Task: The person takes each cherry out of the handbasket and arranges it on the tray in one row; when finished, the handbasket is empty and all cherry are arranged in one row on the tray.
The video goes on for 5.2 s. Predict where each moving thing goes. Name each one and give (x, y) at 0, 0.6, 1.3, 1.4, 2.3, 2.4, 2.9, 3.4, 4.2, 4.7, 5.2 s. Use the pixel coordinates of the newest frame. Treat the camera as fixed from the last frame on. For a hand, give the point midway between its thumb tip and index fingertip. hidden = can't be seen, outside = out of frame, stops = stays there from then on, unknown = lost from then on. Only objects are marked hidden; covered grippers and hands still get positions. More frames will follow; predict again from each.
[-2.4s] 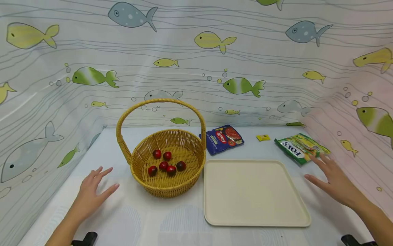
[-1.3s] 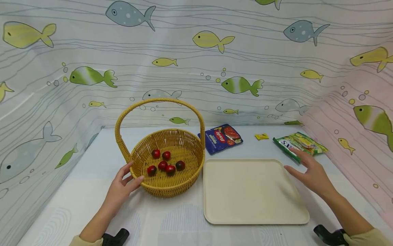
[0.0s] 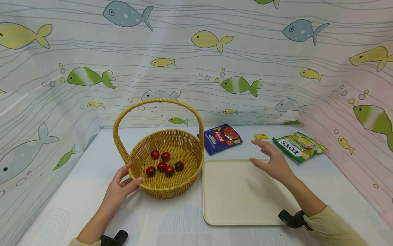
right hand: (248, 151) (227, 150) (197, 157) (194, 158) (163, 156) (161, 156) (154, 153) (157, 152) (163, 160) (159, 154) (165, 159)

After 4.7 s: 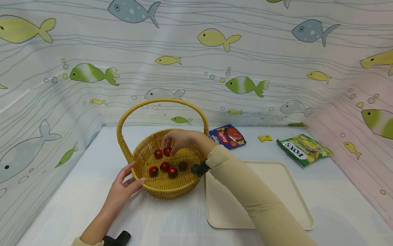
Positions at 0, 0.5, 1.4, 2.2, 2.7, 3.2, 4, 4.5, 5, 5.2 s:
dark red cherry: (168, 152) (176, 157) (210, 169) (232, 175) (234, 176) (231, 179) stops
right hand: (163, 154) (170, 160) (204, 172) (226, 177) (228, 180) (224, 183) (224, 180) (219, 170) (208, 165) (202, 164)

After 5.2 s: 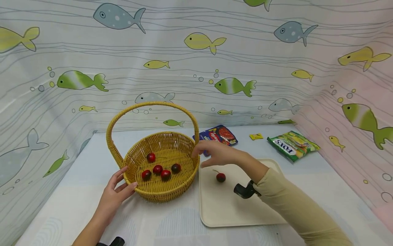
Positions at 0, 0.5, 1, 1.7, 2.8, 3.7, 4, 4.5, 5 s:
dark red cherry: (151, 158) (151, 158) (151, 158) (151, 158) (151, 159) (152, 161) (157, 157) (174, 165) (198, 173)
right hand: (193, 164) (176, 161) (161, 159) (153, 152) (148, 162) (148, 163) (152, 160) (169, 168) (193, 176)

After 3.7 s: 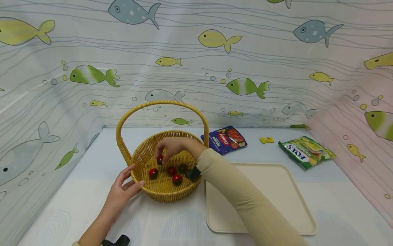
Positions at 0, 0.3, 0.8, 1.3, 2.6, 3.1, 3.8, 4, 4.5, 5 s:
dark red cherry: (160, 160) (166, 157) (183, 167) (207, 177) (243, 180) stops
right hand: (156, 162) (161, 160) (178, 169) (202, 180) (239, 183) (237, 184) (237, 180) (238, 178) (232, 171) (218, 166)

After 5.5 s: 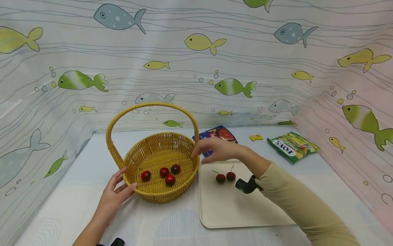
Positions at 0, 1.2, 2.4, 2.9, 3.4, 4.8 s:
dark red cherry: (146, 176) (146, 176) (145, 175) (145, 171) (148, 165) (213, 177)
right hand: (193, 162) (152, 163) (140, 177) (142, 177) (143, 170) (209, 184)

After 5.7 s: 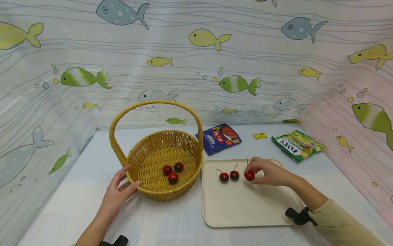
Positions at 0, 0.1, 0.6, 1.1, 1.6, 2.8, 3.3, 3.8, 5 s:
right hand: (245, 180) (245, 180) (243, 179) (242, 179) (244, 173) (210, 158) (192, 158) (176, 156) (157, 161)

